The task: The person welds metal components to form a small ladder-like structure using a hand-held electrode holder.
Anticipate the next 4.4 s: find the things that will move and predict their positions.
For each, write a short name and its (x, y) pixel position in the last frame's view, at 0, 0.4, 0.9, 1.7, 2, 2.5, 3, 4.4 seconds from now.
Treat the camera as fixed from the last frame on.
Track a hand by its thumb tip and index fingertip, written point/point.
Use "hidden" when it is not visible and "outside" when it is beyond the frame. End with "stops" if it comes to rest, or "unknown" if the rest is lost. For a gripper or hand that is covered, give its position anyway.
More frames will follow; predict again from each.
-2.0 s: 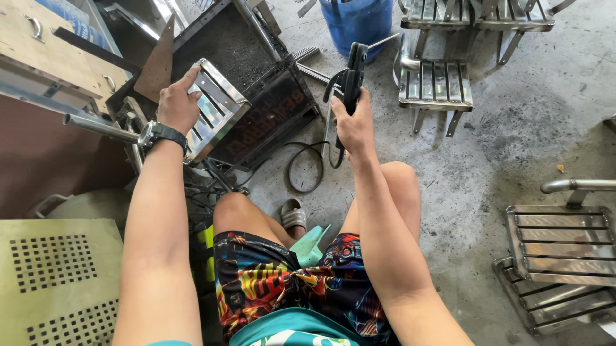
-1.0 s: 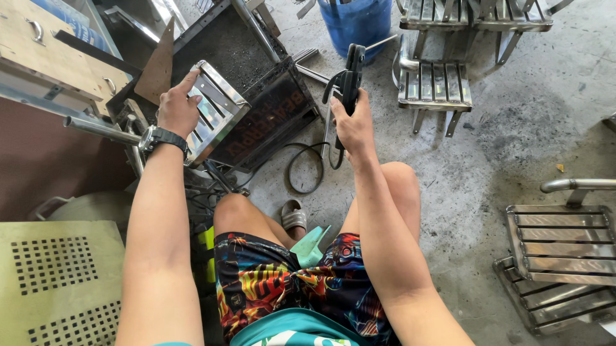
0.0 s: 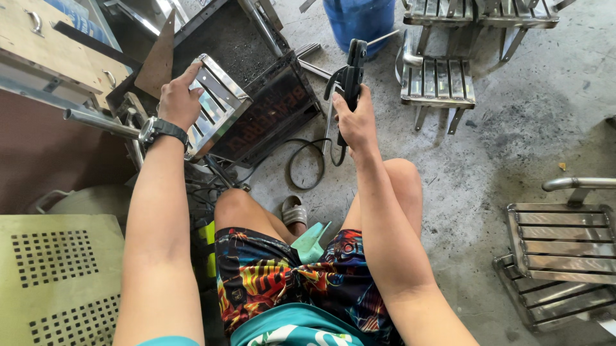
black electrode holder with welding rod: (351, 83) (352, 87) (311, 122) (293, 123) (290, 123) (289, 124) stops
left hand: (197, 91)/(200, 62) (213, 83)/(202, 64) stops
right hand: (336, 93)/(343, 86) (318, 106)/(342, 83) (277, 149)/(305, 112) (272, 153)/(296, 105) (269, 151)/(292, 104) (270, 154)/(291, 105) (267, 153)/(289, 104) (265, 154)/(285, 105)

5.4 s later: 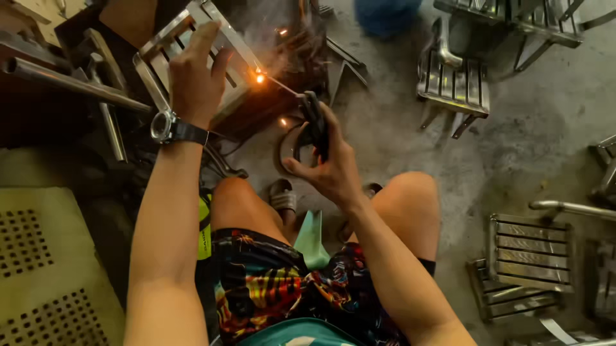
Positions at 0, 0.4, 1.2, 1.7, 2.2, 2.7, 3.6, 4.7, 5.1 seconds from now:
black electrode holder with welding rod: (317, 127) (322, 124) (365, 132) (373, 117) (366, 115) (362, 113) (374, 116) (380, 120) (402, 152)
angled steel flat-bar bracket: (235, 40) (234, 38) (217, 33) (192, 10) (200, 15) (210, 16) (219, 16) (235, 34) (235, 34)
left hand: (228, 47)/(219, 21) (228, 47)/(219, 20) (244, 49)/(236, 33) (253, 53)/(247, 33) (256, 57)/(249, 29) (258, 58)/(251, 34) (248, 59)/(239, 17) (232, 52)/(228, 14) (150, 8)/outside
right hand: (287, 158)/(321, 102) (292, 157)/(328, 101) (334, 151)/(370, 110) (350, 130)/(385, 100) (347, 124)/(380, 89) (343, 125)/(374, 91) (354, 129)/(385, 93) (359, 132)/(392, 99) (369, 168)/(407, 139)

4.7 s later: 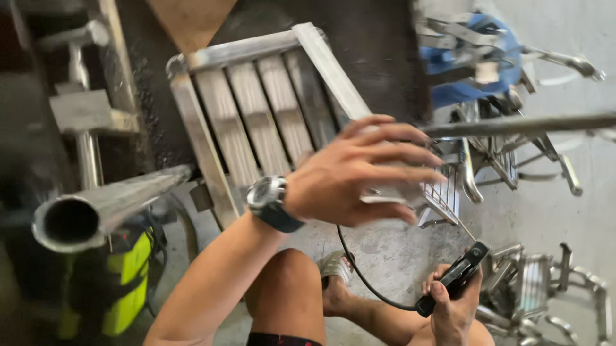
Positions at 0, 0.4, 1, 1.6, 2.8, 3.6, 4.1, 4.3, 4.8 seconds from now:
black electrode holder with welding rod: (456, 276) (463, 311) (476, 334) (482, 325) (470, 329) (479, 335) (495, 335) (494, 330) (494, 324)
angled steel flat-bar bracket: (345, 91) (345, 91) (345, 91) (345, 91) (345, 133) (322, 127) (323, 127) (336, 138) (343, 138)
left hand: (415, 220)/(442, 181) (342, 120)/(342, 94) (286, 257)/(294, 243) (242, 277)/(238, 261) (353, 187)/(374, 164) (332, 172)/(348, 143) (349, 177)/(355, 151) (348, 189)/(420, 139) (376, 190)/(414, 145)
right hand: (436, 282)/(466, 253) (429, 317)/(467, 296) outside/(482, 313) outside/(484, 302) outside/(471, 304) outside/(480, 312) outside/(498, 318) outside/(493, 311) outside/(491, 305)

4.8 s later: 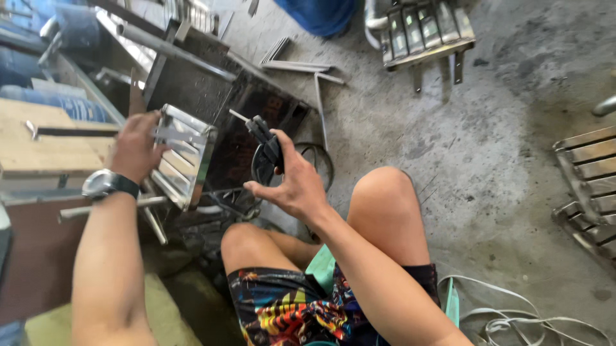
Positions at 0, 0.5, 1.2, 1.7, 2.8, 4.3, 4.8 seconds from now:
black electrode holder with welding rod: (268, 145) (263, 169) (248, 184) (243, 182) (242, 189) stops
left hand: (167, 145)/(157, 114) (189, 144)/(174, 114) (201, 138)/(181, 119) (201, 136)/(188, 121) (198, 131)/(188, 126) stops
right hand: (249, 188)/(272, 134) (250, 210)/(259, 151) (248, 215)/(241, 167) (246, 213)/(236, 168) (248, 214)/(233, 175) stops

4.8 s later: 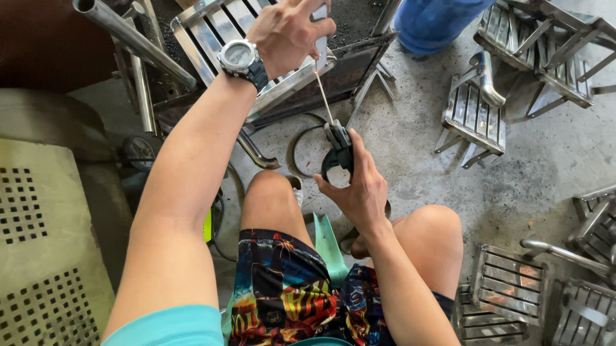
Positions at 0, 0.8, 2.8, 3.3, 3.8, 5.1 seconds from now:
black electrode holder with welding rod: (342, 150) (340, 150) (342, 148) (368, 155) (400, 148) (439, 148)
slatted steel rack with curved tube: (252, 49) (252, 49) (252, 49) (252, 49) (252, 49) (236, 45)
angled steel flat-bar bracket: (321, 35) hidden hidden (319, 26) (322, 24) (280, 14)
left hand: (323, 46)/(323, 33) (235, 51)/outside (290, 51)/(294, 42) (309, 32)/(324, 28) (326, 49)/(341, 23) (278, 160)/(271, 162)
right hand: (316, 175)/(354, 133) (318, 175)/(354, 134) (320, 174)/(354, 134) (337, 176)/(379, 136) (360, 170)/(412, 131) (407, 156)/(445, 131)

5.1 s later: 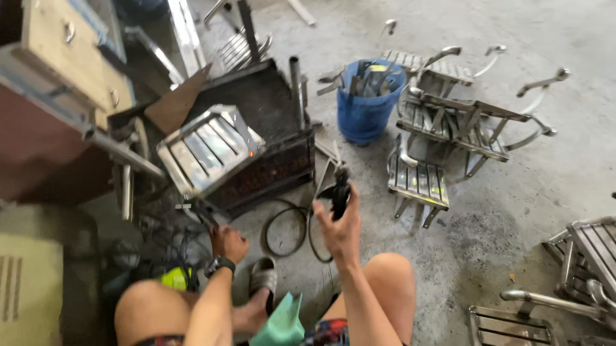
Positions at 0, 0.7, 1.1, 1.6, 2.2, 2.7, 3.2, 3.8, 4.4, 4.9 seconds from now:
black electrode holder with welding rod: (341, 194) (355, 189) (353, 191) (353, 192) (352, 191) (351, 192) (350, 193) (347, 192) (341, 195) (341, 196)
slatted steel rack with curved tube: (209, 150) (200, 144) (204, 142) (205, 145) (204, 145) (206, 145) (208, 149) (213, 152) (216, 148) (221, 147)
angled steel flat-bar bracket: (241, 127) (222, 105) (226, 106) (229, 113) (227, 110) (229, 110) (233, 117) (245, 132) (248, 122) (256, 119)
left hand: (246, 235)/(240, 239) (218, 246)/(207, 246) (223, 244)/(212, 244) (223, 250)/(213, 249) (220, 251)/(212, 250) (222, 250)/(213, 252) (227, 253)/(219, 253) (234, 253)/(228, 254) (242, 237)/(237, 236) (247, 242)/(240, 223)
right hand: (314, 201)/(346, 182) (329, 195)/(359, 179) (329, 196)/(356, 179) (331, 196)/(356, 180) (330, 197)/(357, 180) (328, 196)/(355, 180) (326, 198)/(353, 181) (324, 199)/(352, 181) (319, 202)/(346, 184) (319, 203)/(346, 185)

